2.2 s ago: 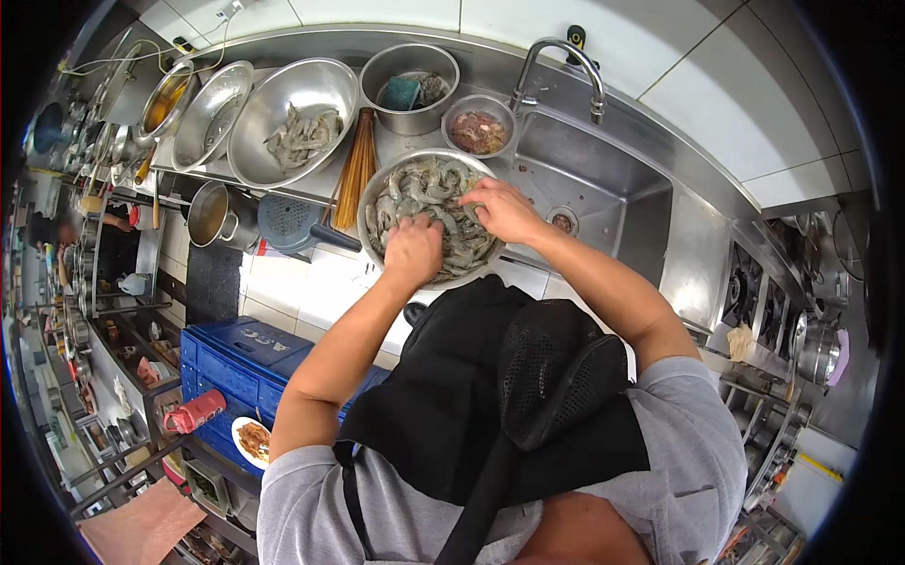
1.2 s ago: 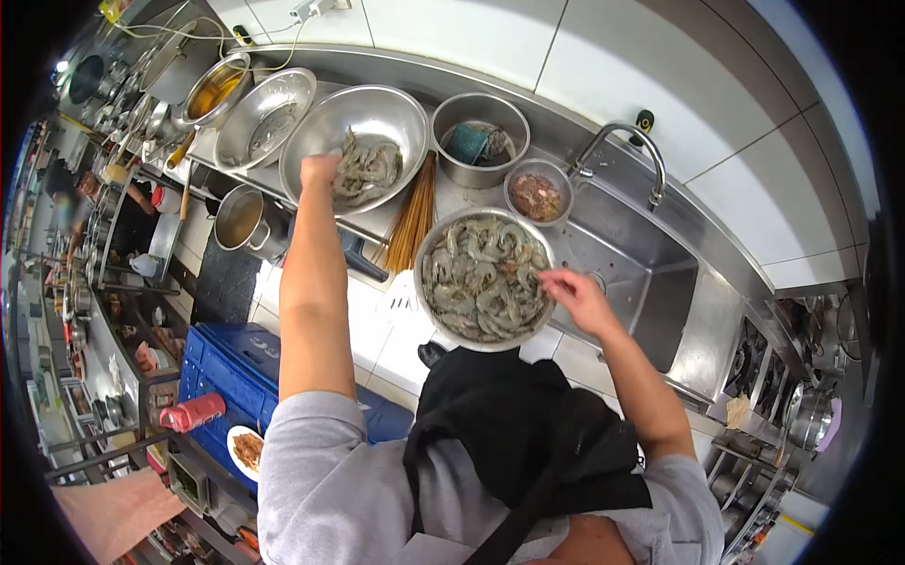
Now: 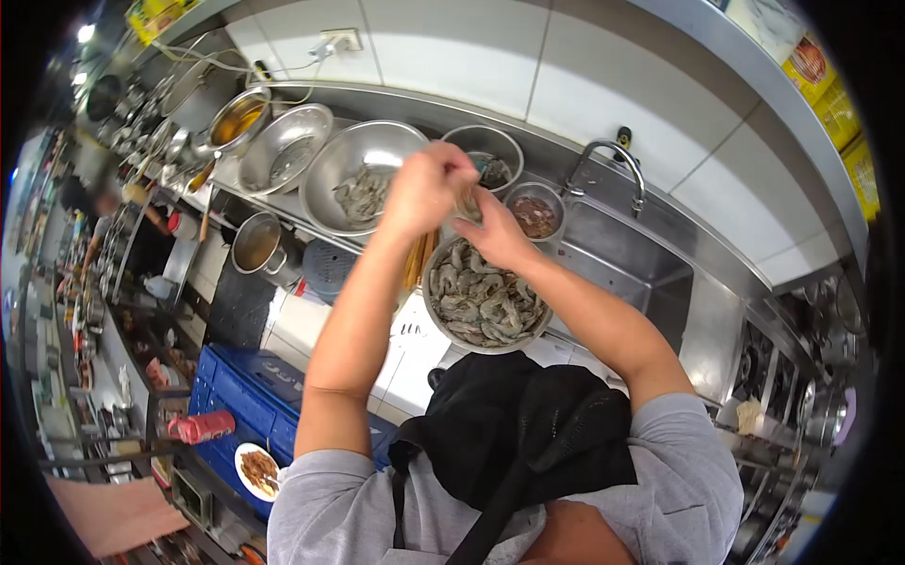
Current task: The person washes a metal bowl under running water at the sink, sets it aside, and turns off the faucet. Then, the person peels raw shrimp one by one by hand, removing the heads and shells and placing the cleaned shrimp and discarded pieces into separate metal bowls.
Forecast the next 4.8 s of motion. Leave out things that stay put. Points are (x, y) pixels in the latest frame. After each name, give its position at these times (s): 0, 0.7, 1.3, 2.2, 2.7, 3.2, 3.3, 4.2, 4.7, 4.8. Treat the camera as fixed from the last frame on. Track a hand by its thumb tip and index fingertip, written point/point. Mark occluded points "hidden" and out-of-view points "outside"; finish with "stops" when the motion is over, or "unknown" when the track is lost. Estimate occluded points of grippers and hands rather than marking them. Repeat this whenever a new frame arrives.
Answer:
raw grey shrimp: (465, 199) (491, 273) (492, 252) (483, 263) (494, 287) (370, 185) (372, 182) hidden hidden hidden
raw grey shrimp: hidden hidden hidden hidden hidden hidden hidden (496, 266) (506, 252) (511, 255)
left hand: (469, 175)/(464, 171) (484, 260)/(488, 257) (482, 260)/(491, 250) (478, 269)/(480, 259) (494, 284)/(496, 280) (368, 181)/(358, 177) (401, 203)/(393, 192) (488, 267)/(489, 260) (485, 223)/(491, 216) (464, 226)/(469, 216)
right hand: (453, 218)/(459, 187) (488, 266)/(484, 238) (512, 246)/(503, 237) (495, 268)/(492, 268) (512, 246)/(514, 245) (558, 226)/(558, 222) (559, 232)/(558, 225) (504, 286)/(499, 265) (499, 263)/(498, 255) (500, 269)/(497, 263)

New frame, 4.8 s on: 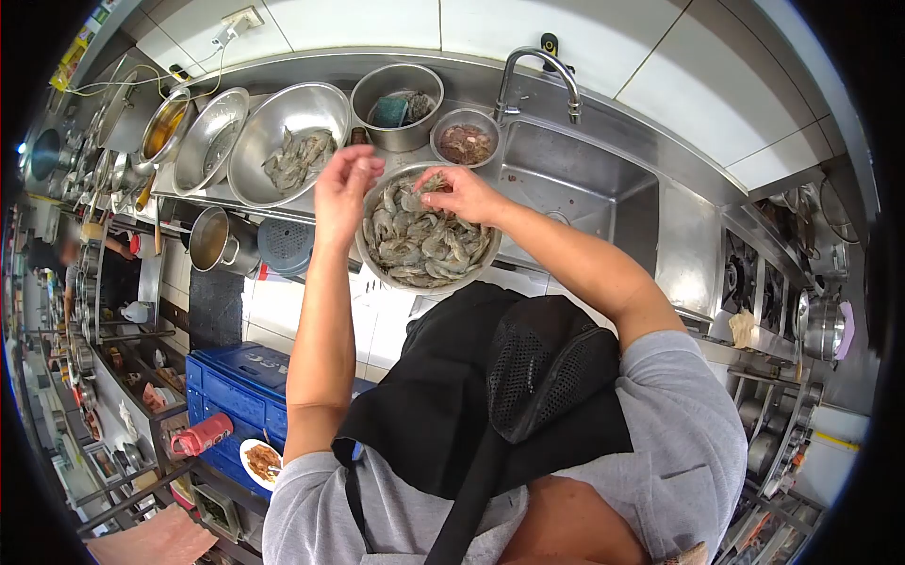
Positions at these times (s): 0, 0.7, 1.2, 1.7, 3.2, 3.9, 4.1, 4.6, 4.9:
raw grey shrimp: (433, 184) (393, 200) (387, 172) (406, 173) hidden hidden hidden hidden hidden
raw grey shrimp: hidden hidden hidden hidden hidden (447, 177) (488, 162) (623, 249) (660, 372)
left hand: (369, 162)/(374, 152) (399, 206)/(395, 195) (379, 181)/(379, 176) (398, 186)/(397, 178) (435, 241)/(424, 227) (444, 192)/(433, 181) (485, 175)/(478, 165) (615, 252)/(615, 243) (658, 375)/(662, 366)
right hand: (422, 200)/(419, 195) (462, 120)/(448, 138) (476, 149)/(471, 144) (421, 173)/(423, 168) (511, 169)/(500, 150) (461, 182)/(459, 185) (495, 169)/(496, 176) (625, 263)/(622, 263) (658, 383)/(654, 380)

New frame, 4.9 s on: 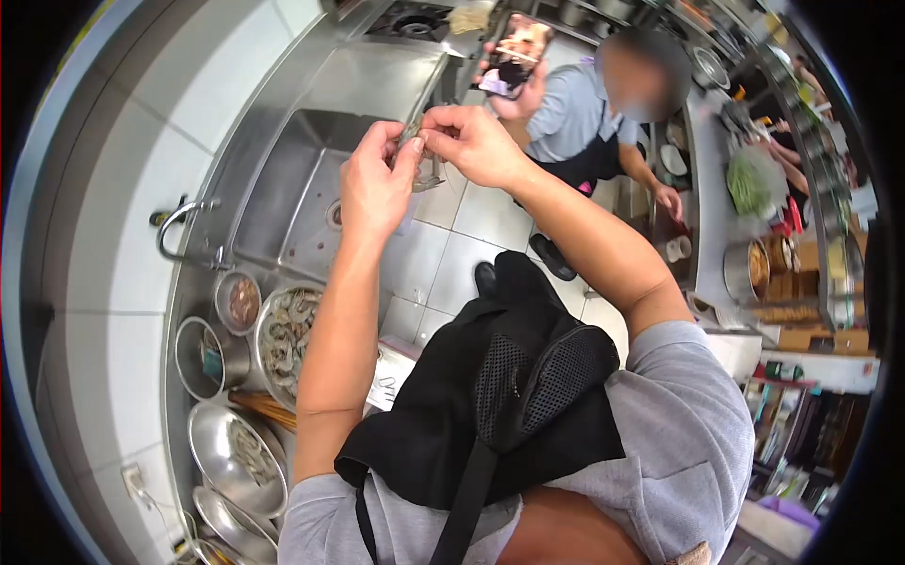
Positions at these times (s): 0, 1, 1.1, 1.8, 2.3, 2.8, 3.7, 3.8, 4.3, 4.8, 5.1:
raw grey shrimp: (414, 137) (541, 92) (523, 92) (231, 270) (211, 308) (240, 411) hidden hidden hidden hidden hidden
raw grey shrimp: hidden hidden hidden hidden hidden hidden hidden hidden (212, 366) (186, 369) (193, 355)
left hand: (413, 142)/(409, 135) (549, 97)/(535, 84) (525, 104)/(512, 92) (229, 269)/(234, 265) (216, 316)/(220, 313) (224, 415)/(227, 408) (271, 371)/(270, 381) (273, 370)/(269, 378) (210, 373)/(199, 383) (189, 383)/(183, 392) (203, 358)/(191, 362)
right hand: (425, 139)/(426, 142) (561, 101)/(560, 102) (541, 104)/(542, 105) (232, 269)/(242, 253) (212, 293)/(214, 289) (172, 304)/(174, 308) (259, 303)/(257, 310) (260, 310)/(260, 316) (231, 351)/(205, 367) (191, 355)/(195, 363) (195, 344)/(197, 349)

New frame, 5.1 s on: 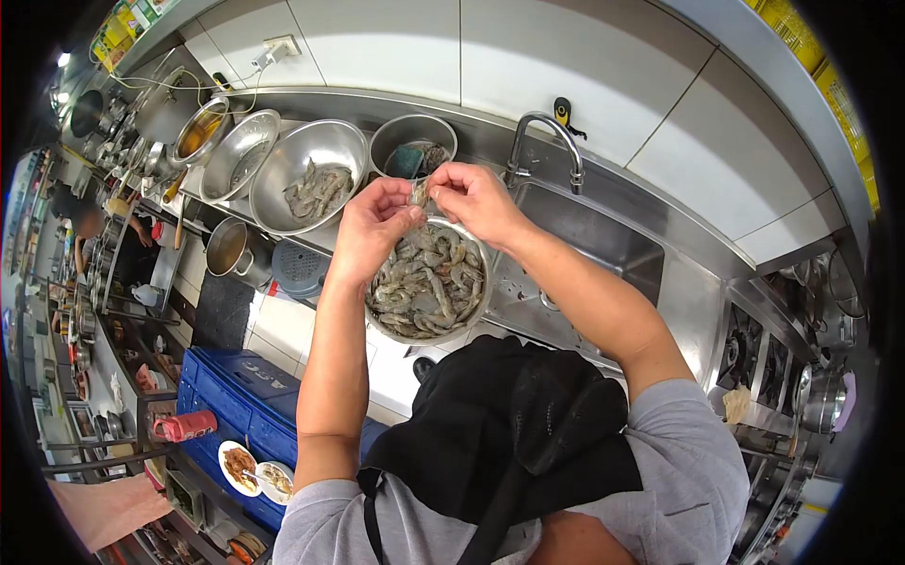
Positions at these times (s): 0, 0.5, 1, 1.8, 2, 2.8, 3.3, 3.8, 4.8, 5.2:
raw grey shrimp: (420, 194) (408, 199) (414, 209) (410, 217) (405, 219) (335, 206) hidden hidden hidden hidden
raw grey shrimp: hidden hidden hidden hidden hidden hidden (393, 247) (404, 228) (422, 216) (434, 231)
left hand: (416, 210)/(412, 189) (406, 221)/(401, 199) (415, 229)/(408, 209) (409, 232)/(406, 213) (405, 237)/(401, 218) (325, 175)/(330, 176) (405, 267)/(401, 262) (381, 248)/(374, 235) (411, 224)/(411, 222) (436, 227)/(437, 244)
right hand: (432, 195)/(427, 195) (429, 204)/(435, 203) (421, 227)/(421, 221) (428, 223)/(427, 213) (418, 224)/(420, 215) (462, 162)/(460, 157) (488, 201)/(472, 189) (432, 226)/(414, 214) (435, 217)/(436, 215) (442, 220)/(447, 217)

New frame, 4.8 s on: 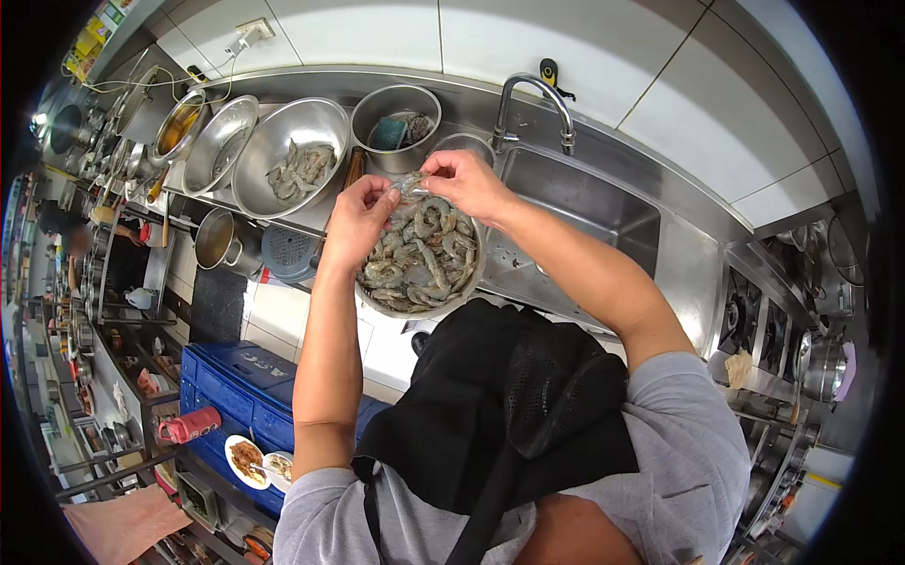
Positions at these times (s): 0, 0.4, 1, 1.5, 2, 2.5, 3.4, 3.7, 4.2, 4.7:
raw grey shrimp: (407, 184) (421, 199) (325, 199) (285, 161) hidden hidden hidden hidden hidden hidden
raw grey shrimp: hidden hidden hidden hidden hidden (377, 219) (365, 190) (359, 198) (310, 229) hidden
left hand: (396, 193)/(396, 191) (423, 195)/(426, 212) (317, 170)/(332, 176) (292, 175)/(286, 170) (384, 273)/(381, 258) (372, 235)/(364, 215) (366, 200)/(355, 188) (358, 203)/(356, 206) (310, 197)/(312, 195) (304, 201)/(292, 187)
right hand: (422, 184)/(422, 183) (429, 187)/(434, 183) (460, 143)/(468, 135) (485, 162)/(484, 148) (430, 204)/(420, 191) (407, 232)/(391, 220) (374, 192)/(376, 188) (364, 199)/(368, 196) (409, 133)/(412, 133) (462, 153)/(465, 151)

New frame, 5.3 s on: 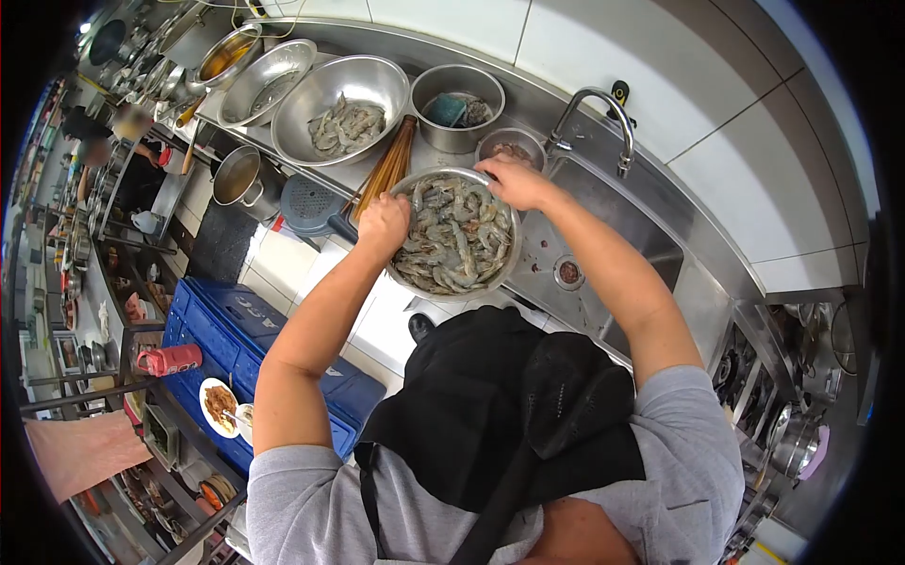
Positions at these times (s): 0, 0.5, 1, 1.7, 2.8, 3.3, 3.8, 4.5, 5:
raw grey shrimp: hidden (427, 177) (427, 184) (436, 212) hidden hidden hidden hidden hidden
raw grey shrimp: hidden hidden hidden hidden hidden hidden (429, 221) (442, 202) (414, 198)
left hand: (398, 213)/(394, 208) (416, 175)/(420, 164) (408, 190)/(412, 181) (436, 197)/(439, 201) (414, 226)/(418, 217) (427, 239)/(422, 231) (427, 232)/(422, 223) (445, 219)/(435, 196) (425, 201)/(423, 201)
right hand: (490, 187)/(477, 168) (451, 199)/(443, 182) (440, 190)/(438, 191) (471, 180)/(475, 179) (458, 193)/(447, 175) (448, 238)/(429, 206) (450, 224)/(438, 216) (443, 203)/(450, 194) (471, 147)/(476, 158)

